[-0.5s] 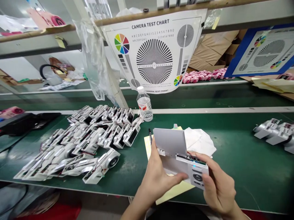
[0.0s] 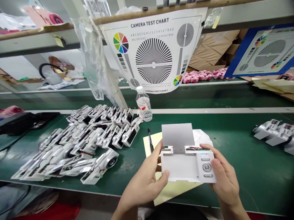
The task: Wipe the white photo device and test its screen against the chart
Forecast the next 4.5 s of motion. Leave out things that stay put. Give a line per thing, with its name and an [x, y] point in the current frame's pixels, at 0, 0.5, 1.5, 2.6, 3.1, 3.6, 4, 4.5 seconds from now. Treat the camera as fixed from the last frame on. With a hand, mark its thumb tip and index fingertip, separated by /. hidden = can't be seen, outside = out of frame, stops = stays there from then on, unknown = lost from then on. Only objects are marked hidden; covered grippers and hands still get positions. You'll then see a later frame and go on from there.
white flip-screen camera: [186, 159] [171, 148] [168, 153] [169, 154] [163, 157] [166, 159] [171, 154] [174, 149]
white wiping cloth: [202, 138] [202, 138] [178, 162] [190, 175] [230, 162] [212, 160] [188, 155] [184, 185]
left hand: [167, 168]/[167, 137] [167, 163]/[159, 141] [169, 177]/[164, 158] [171, 171]/[166, 157] [167, 183]/[149, 153] [172, 184]/[157, 156] [179, 173]/[173, 157] [177, 167]/[175, 165]
right hand: [211, 159]/[200, 146] [193, 138]/[183, 131] [181, 179]/[169, 181] [181, 160]/[175, 165] [241, 139]/[240, 153] [226, 159]/[222, 154] [192, 156]/[182, 148] [189, 170]/[177, 169]

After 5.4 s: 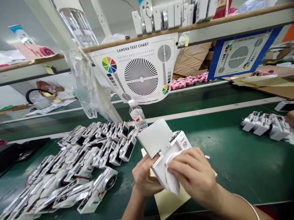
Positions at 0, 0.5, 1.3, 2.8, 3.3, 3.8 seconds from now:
white flip-screen camera: [165, 153] [168, 154] [168, 153] [217, 148] [215, 151] [165, 177]
white wiping cloth: [173, 174] [188, 167] [180, 153] [222, 174] stops
left hand: [173, 172]/[160, 158] [173, 179]/[161, 157] [170, 165]/[168, 160] [174, 177]/[166, 155] [169, 174]/[167, 155] [134, 155]/[155, 146]
right hand: [175, 159]/[171, 162] [172, 186]/[161, 185] [183, 155]/[175, 157] [203, 139]/[186, 140] [196, 137]/[177, 142] [173, 159]/[170, 162]

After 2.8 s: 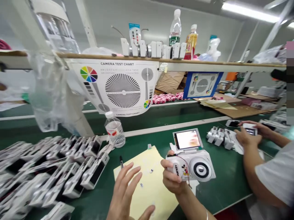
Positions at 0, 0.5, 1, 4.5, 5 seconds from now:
white flip-screen camera: [190, 161] [188, 164] [140, 202] hidden hidden
left hand: [150, 199]/[142, 174] [145, 197]/[144, 174] [105, 179]/[132, 164] unknown
right hand: [179, 153]/[164, 155] [173, 151]/[156, 158] [151, 178]/[147, 182] unknown

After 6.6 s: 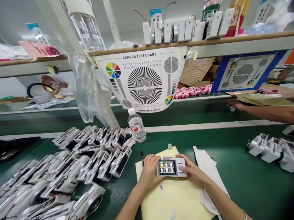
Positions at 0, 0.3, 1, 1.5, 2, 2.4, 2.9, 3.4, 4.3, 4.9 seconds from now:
left hand: [167, 174]/[163, 159] [166, 174]/[162, 159] [167, 177]/[164, 161] [166, 177]/[165, 161] [166, 176]/[163, 160] [167, 177]/[164, 161] [168, 178]/[164, 161] [167, 179]/[165, 162] [168, 175]/[164, 161] [170, 182]/[165, 162]
right hand: [180, 169]/[177, 156] [180, 168]/[177, 157] [182, 168]/[178, 156] [181, 169]/[178, 157] [182, 173]/[177, 156] [181, 170]/[178, 155] [180, 167]/[178, 155] [181, 168]/[178, 156] [182, 167]/[178, 155] [183, 163]/[178, 157]

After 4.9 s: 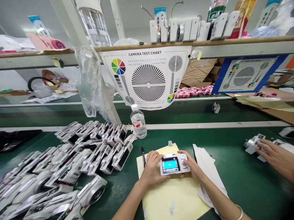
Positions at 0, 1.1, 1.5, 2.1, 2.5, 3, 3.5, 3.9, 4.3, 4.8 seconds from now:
white flip-screen camera: [175, 164] [171, 161] [171, 161] [171, 160] [169, 157] [161, 152] [176, 167] stops
left hand: [169, 176]/[165, 158] [167, 170]/[160, 157] [168, 170]/[161, 159] [169, 168]/[161, 157] [169, 167]/[160, 154] [161, 161]/[151, 150] [172, 174]/[167, 157] [173, 179]/[167, 159] stops
right hand: [183, 159]/[178, 153] [183, 163]/[178, 147] [182, 163]/[177, 147] [182, 159]/[180, 146] [180, 156]/[179, 159] [179, 171]/[178, 169] [188, 159]/[180, 156] [188, 156]/[179, 157] stops

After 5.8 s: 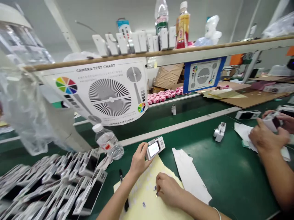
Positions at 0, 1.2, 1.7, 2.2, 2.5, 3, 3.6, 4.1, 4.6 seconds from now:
white flip-screen camera: [155, 147] [148, 124] stops
white camera with dark screen: [220, 132] [220, 132] [200, 138] [151, 169] [151, 184] [154, 185] [155, 185] stops
left hand: [151, 155]/[149, 144] [211, 134]/[207, 121] [195, 129]/[197, 132] [132, 168]/[138, 160] [133, 177]/[140, 174] [148, 195]/[145, 176] [154, 207]/[146, 175] [151, 202]/[149, 177] [151, 201]/[148, 178]

